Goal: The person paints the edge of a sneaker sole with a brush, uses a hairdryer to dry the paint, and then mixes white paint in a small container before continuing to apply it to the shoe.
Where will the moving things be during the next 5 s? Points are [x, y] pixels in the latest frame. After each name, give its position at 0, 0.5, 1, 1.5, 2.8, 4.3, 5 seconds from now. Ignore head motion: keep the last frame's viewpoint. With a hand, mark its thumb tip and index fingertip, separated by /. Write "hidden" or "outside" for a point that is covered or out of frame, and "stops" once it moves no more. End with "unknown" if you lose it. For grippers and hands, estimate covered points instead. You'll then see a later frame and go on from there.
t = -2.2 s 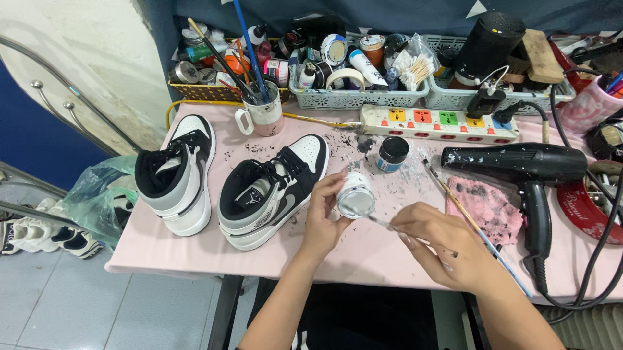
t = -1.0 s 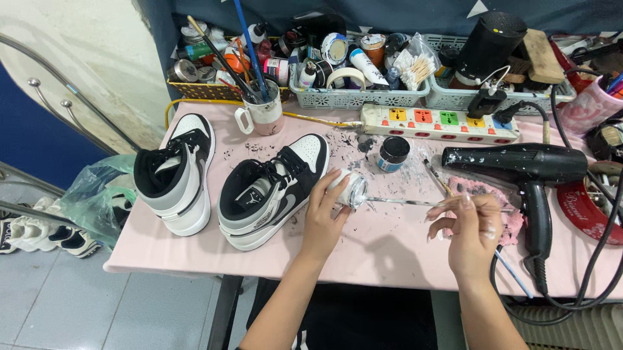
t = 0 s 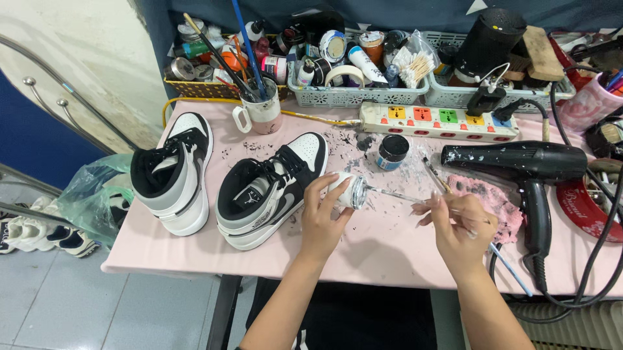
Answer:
small white paint jar: [349, 191] [351, 192] [348, 192] [352, 193] [394, 182] stops
clear-handled paintbrush: [426, 203] [421, 207] [417, 202] [430, 191] [473, 184] [460, 180] [478, 173]
black, white and grey sneaker: [272, 190] [272, 190] [272, 190] [272, 190] [272, 190] [274, 182] [288, 168]
left hand: [352, 208]/[347, 182] [355, 209]/[342, 179] [360, 209]/[337, 180] [357, 208]/[340, 180] [378, 197]/[361, 163] [271, 220]/[223, 174] [248, 186]/[228, 172]
right hand: [436, 194]/[440, 205] [416, 199]/[424, 205] [408, 201]/[416, 202] [434, 183]/[434, 192] [496, 180]/[476, 181] [468, 179]/[468, 189] [487, 180]/[484, 186]

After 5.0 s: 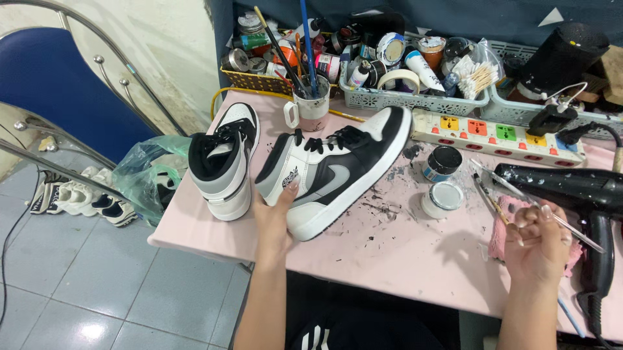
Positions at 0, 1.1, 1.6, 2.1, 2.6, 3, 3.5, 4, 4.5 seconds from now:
clear-handled paintbrush: [535, 205] [475, 229] [468, 242] [440, 272] [418, 295] [442, 269] [461, 246] [479, 239] [466, 271]
black, white and grey sneaker: [333, 173] [357, 168] [358, 171] [357, 169] [357, 169] [358, 169] [365, 168] [362, 168] [360, 170]
left hand: [295, 186]/[275, 170] [330, 192]/[309, 183] [331, 193]/[312, 186] [333, 192]/[311, 187] [336, 193]/[308, 187] [335, 194]/[310, 187] [335, 196]/[315, 186] [331, 199]/[314, 189] [327, 201]/[312, 188]
right hand: [545, 214]/[540, 220] [472, 218]/[476, 219] [460, 222]/[452, 223] [423, 258]/[429, 268] [413, 279]/[428, 286] [432, 262]/[444, 269] [454, 230]/[454, 239] [470, 226]/[474, 223] [447, 245]/[438, 252]

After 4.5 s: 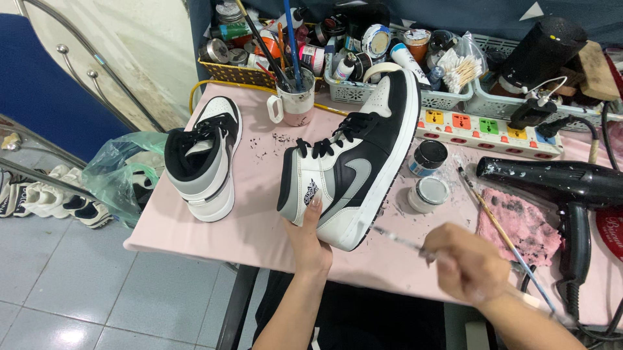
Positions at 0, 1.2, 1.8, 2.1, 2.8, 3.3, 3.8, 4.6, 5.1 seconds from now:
clear-handled paintbrush: [458, 265] [480, 253] [456, 263] [464, 258] [466, 259] [457, 268] [450, 284] [442, 291] [538, 177]
black, white and grey sneaker: [349, 165] [352, 166] [350, 164] [349, 165] [348, 166] [347, 165] [345, 163] [343, 160] [339, 156]
left hand: [316, 199]/[300, 186] [325, 211]/[297, 191] [325, 214]/[291, 192] [324, 214]/[289, 193] [324, 216]/[287, 193] [323, 216]/[285, 193] [322, 216]/[285, 193] [321, 211]/[285, 191] [302, 185]/[283, 169]
right hand: [438, 240]/[430, 247] [478, 236]/[482, 244] [445, 244]/[460, 255] [456, 235]/[459, 242] [456, 236]/[462, 247] [444, 247]/[455, 252] [443, 262]/[458, 274] [434, 277]/[442, 277] [559, 175]/[560, 185]

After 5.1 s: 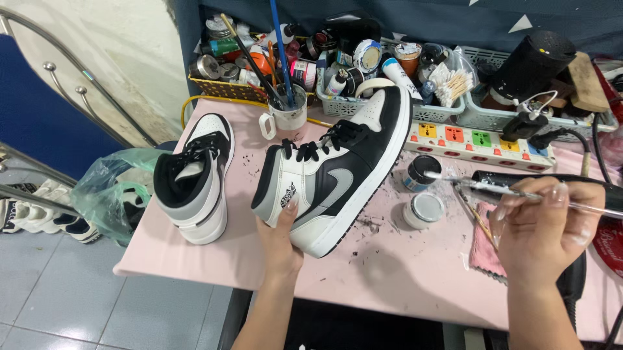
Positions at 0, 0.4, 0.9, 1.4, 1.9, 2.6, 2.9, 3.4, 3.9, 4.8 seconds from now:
clear-handled paintbrush: [531, 196] [500, 179] [469, 186] [467, 196] [469, 208] [482, 181] [492, 195] [478, 219] [440, 254] [538, 262]
left hand: [294, 204]/[275, 186] [293, 195]/[270, 176] [298, 199]/[266, 169] [295, 201]/[263, 171] [292, 202]/[262, 174] [294, 205]/[261, 175] [287, 206]/[258, 182] [284, 200]/[270, 185] [296, 199]/[283, 187] [312, 203]/[299, 195]
right hand: [551, 195]/[553, 204] [503, 170]/[514, 177] [458, 178]/[471, 169] [467, 183]/[482, 179] [453, 193]/[471, 189] [476, 170]/[495, 167] [496, 179]/[511, 182] [471, 207]/[505, 205] [435, 243]/[445, 251] [566, 267]/[562, 256]

